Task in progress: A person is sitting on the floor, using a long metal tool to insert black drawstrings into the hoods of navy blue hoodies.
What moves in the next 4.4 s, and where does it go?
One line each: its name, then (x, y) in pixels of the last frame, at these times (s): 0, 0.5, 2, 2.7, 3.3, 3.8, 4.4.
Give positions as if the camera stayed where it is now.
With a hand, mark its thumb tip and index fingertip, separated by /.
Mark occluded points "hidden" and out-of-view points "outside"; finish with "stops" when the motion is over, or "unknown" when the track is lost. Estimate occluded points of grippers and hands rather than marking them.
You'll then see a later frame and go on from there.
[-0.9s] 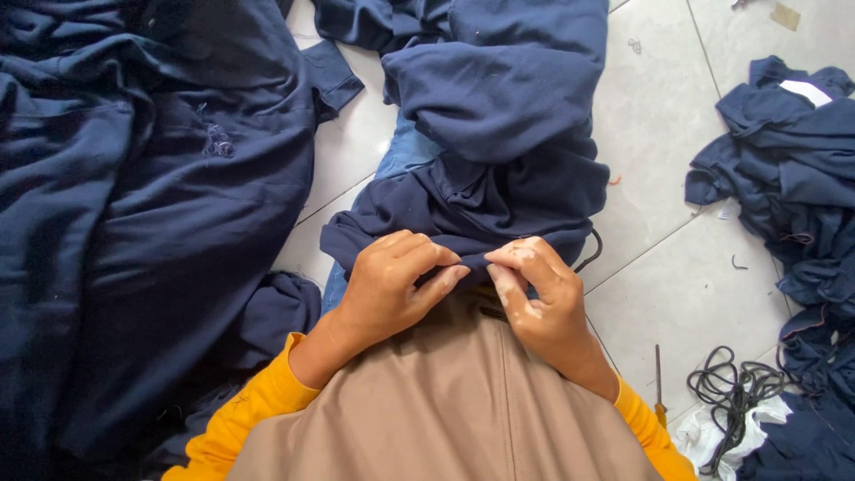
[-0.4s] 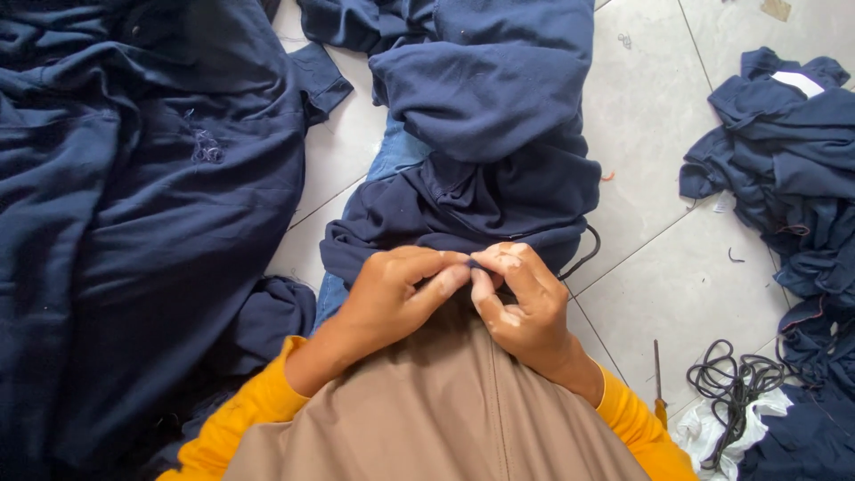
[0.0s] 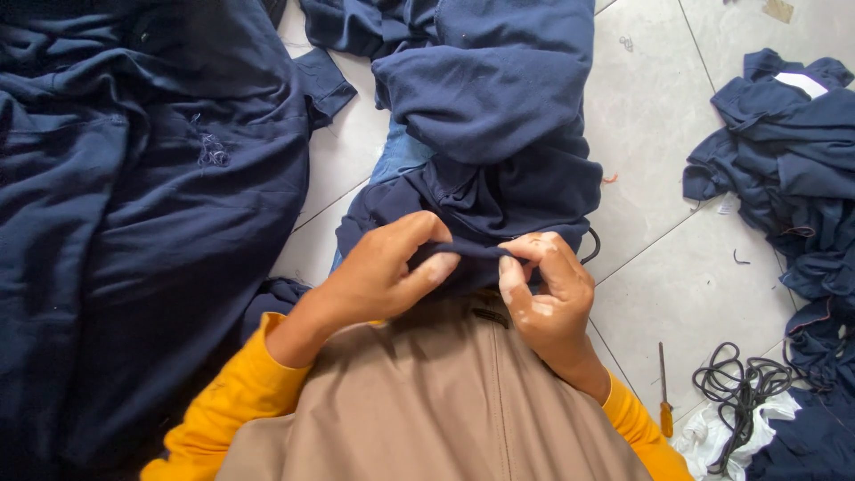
navy blue hoodie: (481, 160) (482, 160) (486, 165) (482, 158) (481, 159) (484, 161) (465, 142)
left hand: (454, 261)/(453, 248) (482, 252)/(480, 239) (332, 139)/(332, 146) (447, 240)/(444, 240) (444, 246)/(447, 231) (441, 240)/(442, 225) (426, 249)/(428, 237)
right hand: (506, 250)/(503, 246) (503, 245)/(498, 242) (536, 296)/(545, 293) (472, 243)/(467, 222) (465, 224)/(463, 217) (452, 237)/(451, 228) (444, 237)/(441, 232)

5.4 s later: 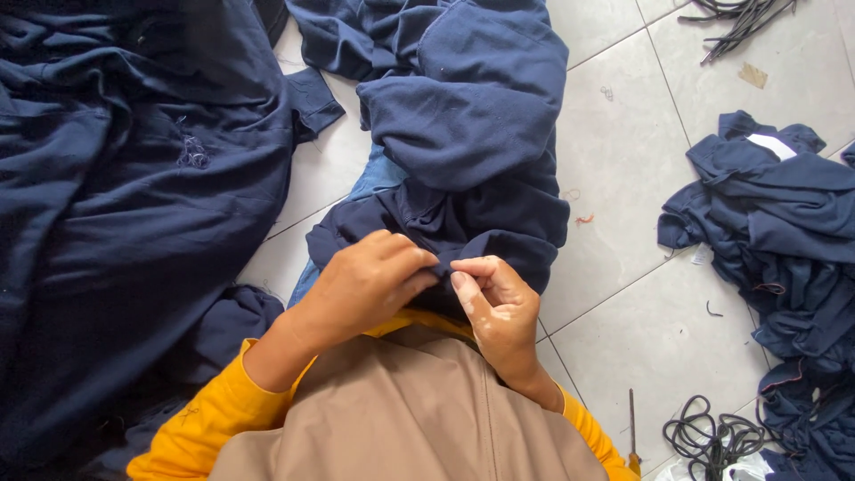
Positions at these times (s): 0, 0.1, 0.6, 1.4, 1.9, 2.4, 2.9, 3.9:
navy blue hoodie: (458, 180) (459, 182) (458, 190) (467, 191) stops
left hand: (431, 274)/(432, 263) (438, 278)/(433, 270) (277, 142)/(278, 139) (426, 268)/(430, 246) (431, 263)/(433, 246) (419, 279)/(426, 233) (415, 274)/(415, 259) (407, 277)/(410, 263)
right hand: (455, 274)/(450, 262) (453, 274)/(449, 262) (553, 316)/(555, 307) (448, 264)/(446, 250) (444, 259)/(442, 253) (446, 256)/(444, 250) (435, 262)/(427, 255) (439, 269)/(435, 268)

